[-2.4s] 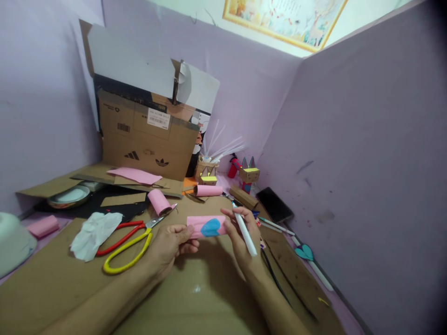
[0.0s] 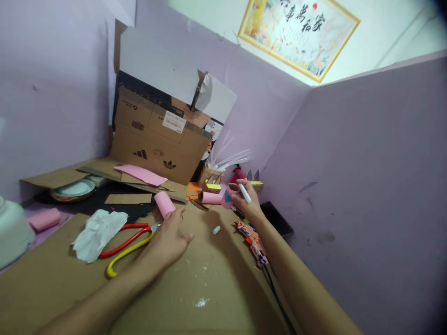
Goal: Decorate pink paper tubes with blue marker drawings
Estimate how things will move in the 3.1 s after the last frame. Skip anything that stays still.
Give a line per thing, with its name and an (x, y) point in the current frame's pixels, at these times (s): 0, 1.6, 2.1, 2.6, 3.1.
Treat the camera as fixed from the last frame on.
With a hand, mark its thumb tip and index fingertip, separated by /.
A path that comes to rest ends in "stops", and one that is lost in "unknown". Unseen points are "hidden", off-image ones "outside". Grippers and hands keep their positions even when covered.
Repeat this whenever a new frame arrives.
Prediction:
short plain pink tube: (165, 205) (170, 203) (205, 260) (210, 252) (188, 213)
white marker with blue band: (244, 193) (266, 236) (241, 244) (245, 247) (248, 240)
left hand: (189, 232)/(184, 208) (175, 198)/(159, 190) (213, 250)/(198, 213) (214, 262)/(212, 263) (190, 220)/(185, 213)
right hand: (231, 196)/(238, 183) (243, 219)/(252, 209) (223, 248)/(227, 227) (224, 249)/(230, 231) (232, 231)/(234, 225)

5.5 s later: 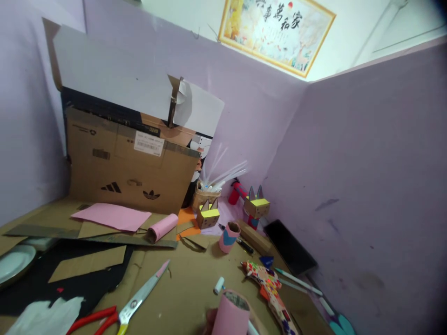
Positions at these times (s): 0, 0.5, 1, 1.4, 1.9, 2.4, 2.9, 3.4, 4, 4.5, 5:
long plain pink tube: hidden hidden outside outside outside outside outside outside outside outside (198, 326)
white marker with blue band: hidden hidden (257, 332) outside outside outside outside outside outside outside outside

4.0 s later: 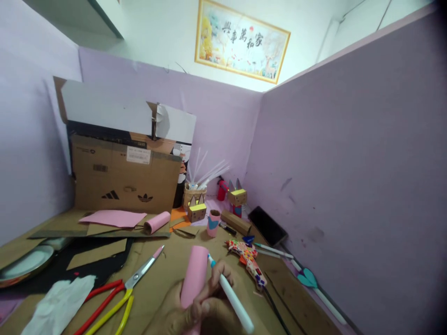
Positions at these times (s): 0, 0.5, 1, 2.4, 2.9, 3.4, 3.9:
long plain pink tube: (194, 284) (192, 295) (183, 276) (168, 255) (159, 263) stops
white marker with blue band: (231, 296) (229, 315) (239, 288) (231, 288) (253, 256) (245, 260) (229, 285)
white marker cap: (205, 258) (205, 258) (205, 258) (205, 258) (201, 267) (196, 279) (193, 277)
left hand: (204, 305)/(215, 285) (207, 304)/(211, 285) (199, 279)/(187, 279) (172, 260)/(165, 248) (215, 265)/(214, 269) (204, 274)/(200, 272) (195, 273)/(192, 274)
right hand: (200, 310)/(213, 290) (200, 304)/(218, 297) (226, 266)/(231, 274) (212, 268)/(221, 274) (246, 241)/(236, 251) (237, 249)/(238, 264) (213, 276)/(214, 288)

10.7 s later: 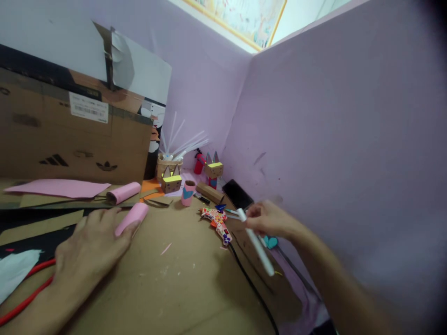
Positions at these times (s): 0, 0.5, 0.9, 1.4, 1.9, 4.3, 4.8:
white marker with purple band: (256, 243) (164, 255) (169, 260) (245, 235) (272, 250) stops
right hand: (247, 224)/(246, 228) (167, 233)/(172, 238) (171, 235)/(175, 250) (233, 226)/(234, 232) (234, 185)/(239, 181) (275, 241)/(273, 242) (256, 220)/(258, 224)

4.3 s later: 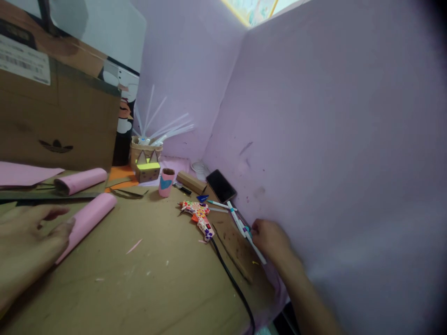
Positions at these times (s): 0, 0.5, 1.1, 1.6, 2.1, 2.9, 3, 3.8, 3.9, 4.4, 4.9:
long plain pink tube: (84, 223) (84, 223) (84, 223) (84, 223) (82, 222) (147, 251) (143, 262) (137, 261) (135, 261) (132, 260) (141, 260)
white marker with blue band: (239, 222) (242, 214) (138, 285) (196, 224) (190, 198) (185, 211) (179, 217) (202, 207) (204, 209) (197, 214) (204, 219)
white marker cap: hidden hidden (127, 287) (116, 266) (77, 244) stops
right hand: (255, 232)/(253, 233) (237, 212)/(240, 216) (142, 295)/(144, 304) (190, 213)/(181, 202) (170, 208)/(180, 189) (153, 232)/(170, 204) (149, 239)/(165, 208) (198, 199)/(189, 203) (193, 201)/(191, 208) (185, 208)/(186, 212) (188, 209)/(185, 221)

